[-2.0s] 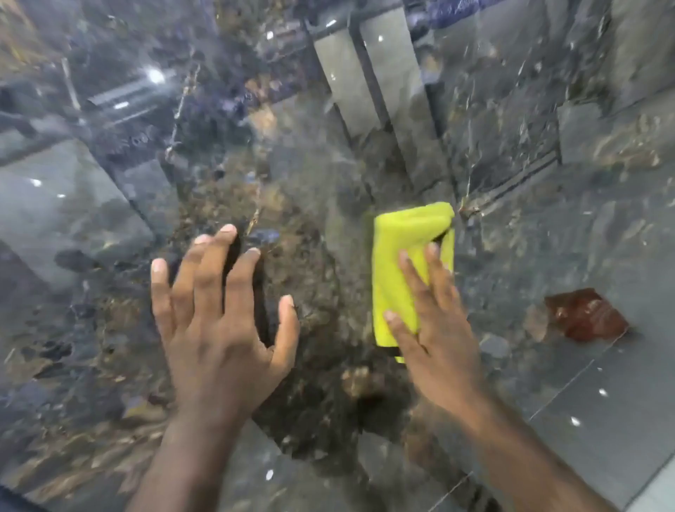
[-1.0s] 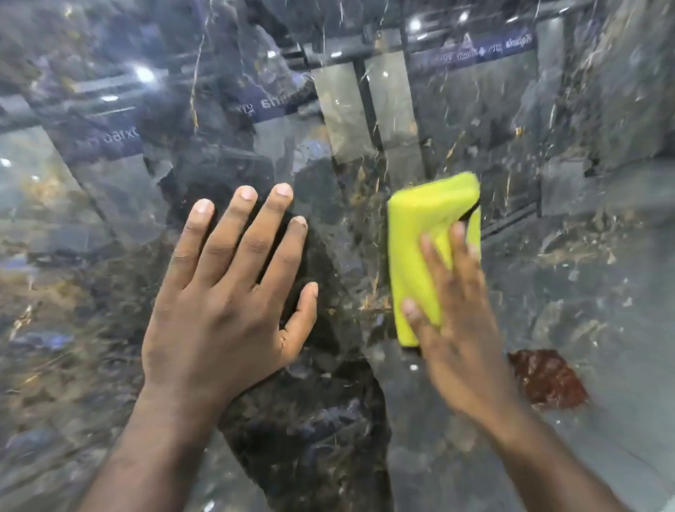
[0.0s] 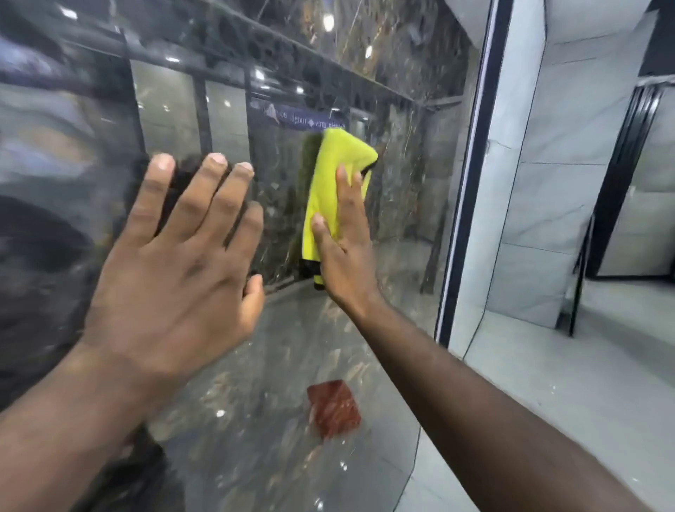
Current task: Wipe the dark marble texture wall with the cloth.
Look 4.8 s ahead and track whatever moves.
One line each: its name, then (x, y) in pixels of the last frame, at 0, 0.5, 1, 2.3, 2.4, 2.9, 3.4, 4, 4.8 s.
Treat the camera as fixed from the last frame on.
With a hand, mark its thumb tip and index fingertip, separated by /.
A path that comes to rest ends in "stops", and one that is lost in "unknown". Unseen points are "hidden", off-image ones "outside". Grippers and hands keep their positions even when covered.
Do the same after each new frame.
yellow cloth with black trim: (335, 203) (344, 231) (370, 209) (429, 180) (441, 184) (450, 208) (458, 203) (457, 188) (452, 227)
left hand: (246, 267)/(233, 191) (296, 260)/(283, 187) (289, 264)/(286, 191) (399, 214)/(399, 177) (400, 214)/(400, 177) (405, 213)/(399, 180) (432, 207)/(433, 180) (435, 211)/(435, 185) (435, 213)/(436, 188)
right hand: (317, 215)/(340, 172) (329, 248)/(346, 207) (354, 222)/(370, 186) (425, 198)/(434, 170) (433, 195)/(446, 170) (440, 212)/(451, 195) (451, 204)/(458, 188) (448, 198)/(455, 179) (444, 231)/(454, 214)

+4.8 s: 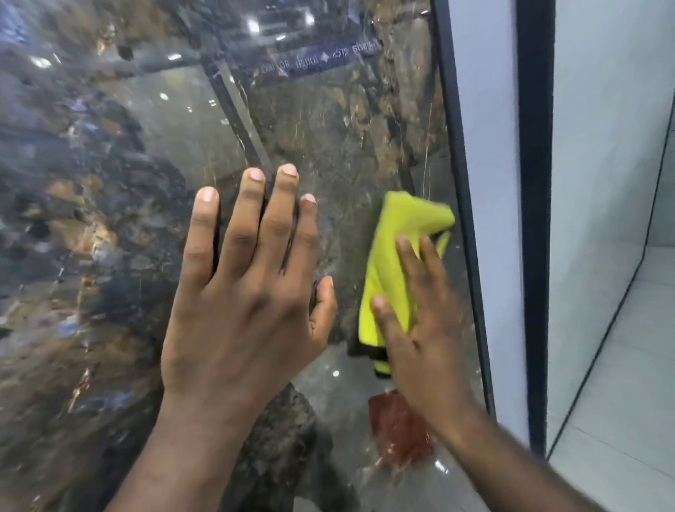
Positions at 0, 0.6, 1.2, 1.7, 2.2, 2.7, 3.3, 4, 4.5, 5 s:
yellow cloth with black trim: (401, 274) (414, 194) (289, 346) (208, 447) outside outside outside outside hidden hidden
left hand: (307, 271)/(281, 194) (260, 288)/(218, 221) outside outside outside unknown
right hand: (376, 291)/(402, 233) (395, 227)/(420, 168) (241, 362)/(295, 298) (148, 458)/(211, 371) outside/(71, 473) outside outside outside unknown

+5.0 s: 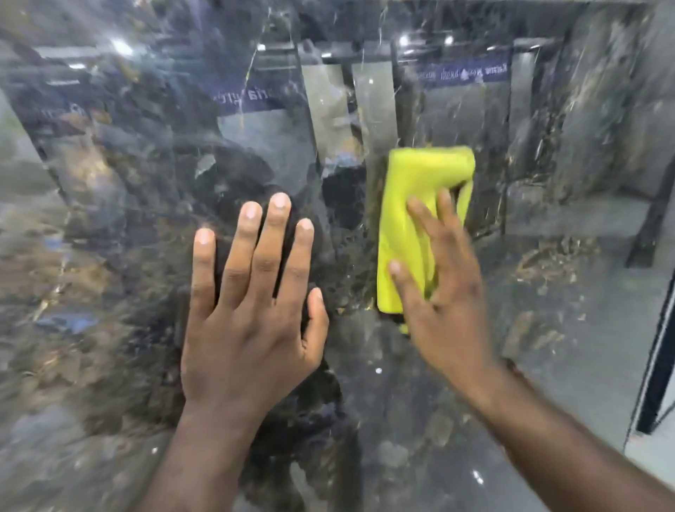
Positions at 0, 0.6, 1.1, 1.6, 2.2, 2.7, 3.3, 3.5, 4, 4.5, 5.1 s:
yellow cloth with black trim: (422, 229) (443, 166) (403, 193) (276, 330) (149, 421) (18, 448) outside outside outside outside (205, 355)
left hand: (300, 288)/(285, 222) (298, 289)/(283, 224) (186, 349)/(134, 279) outside outside outside outside outside outside outside outside
right hand: (388, 265)/(412, 203) (428, 212)/(439, 159) (378, 244)/(402, 190) (243, 359)/(275, 295) (94, 489)/(110, 407) outside outside outside outside outside (193, 404)/(226, 346)

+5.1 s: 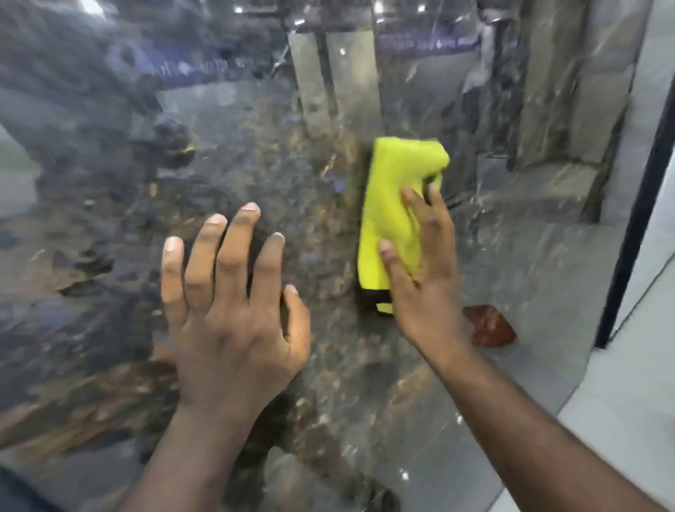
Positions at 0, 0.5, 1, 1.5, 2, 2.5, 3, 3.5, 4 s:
yellow cloth with black trim: (401, 216) (498, 218) (509, 212) (519, 211) (571, 153) (579, 176) (582, 182) (610, 151) (636, 135)
left hand: (282, 283)/(269, 238) (428, 213)/(426, 166) (428, 222)/(428, 175) (427, 221)/(424, 177) (524, 151)/(519, 118) (523, 164)/(527, 130) (524, 162)/(527, 129) (576, 134)/(568, 111) (599, 109)/(599, 79)
right hand: (393, 252)/(418, 208) (483, 219)/(507, 189) (487, 228)/(514, 193) (505, 211)/(531, 179) (544, 170)/(569, 136) (562, 183)/(586, 153) (562, 184)/(587, 157) (600, 152)/(613, 131) (623, 140)/(633, 120)

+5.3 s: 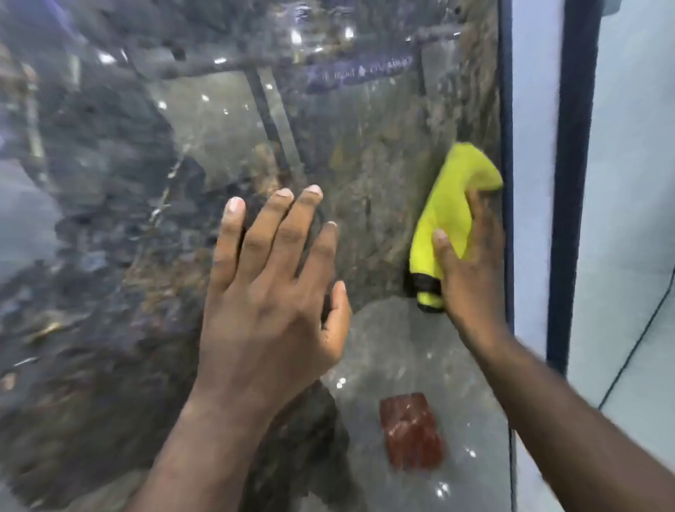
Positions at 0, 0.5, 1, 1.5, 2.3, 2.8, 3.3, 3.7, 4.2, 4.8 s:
yellow cloth with black trim: (451, 222) (498, 193) (502, 244) (499, 299) (501, 309) (423, 334) (238, 373) (258, 328) (360, 385) outside
left hand: (324, 274)/(312, 222) (398, 272)/(394, 221) (398, 275)/(394, 225) (398, 274)/(397, 227) (396, 274)/(395, 225) (307, 319)/(295, 256) (125, 431)/(84, 348) (126, 435)/(69, 359) (131, 432)/(81, 361) outside
right hand: (439, 235)/(470, 193) (481, 211)/(511, 179) (489, 241)/(519, 216) (481, 292)/(508, 266) (481, 316)/(506, 281) (397, 350)/(432, 301) (227, 411)/(238, 352) (258, 379)/(275, 320) (336, 401)/(371, 358) outside

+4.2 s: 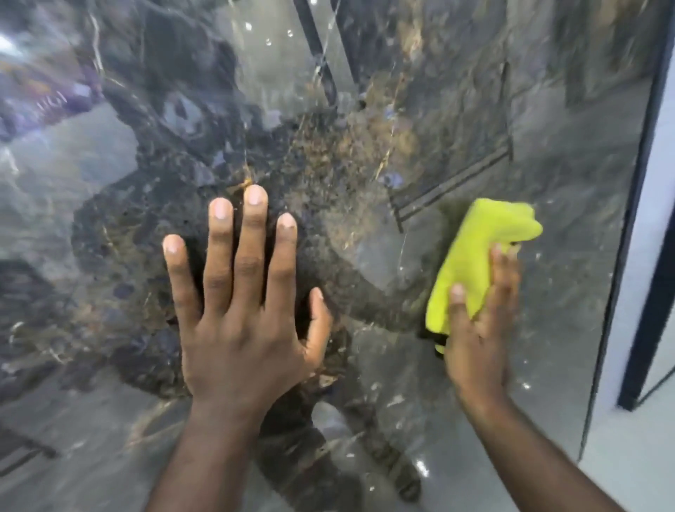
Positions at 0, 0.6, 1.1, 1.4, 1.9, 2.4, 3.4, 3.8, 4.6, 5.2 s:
yellow cloth with black trim: (479, 269) (213, 294) (132, 436) (284, 414) (101, 475) outside outside outside outside outside
left hand: (299, 285)/(263, 219) (44, 422)/(7, 362) outside outside outside outside outside outside outside outside
right hand: (454, 284)/(490, 245) (185, 332)/(217, 259) (113, 478)/(129, 413) (247, 416)/(300, 379) (86, 496)/(100, 431) outside outside outside outside outside

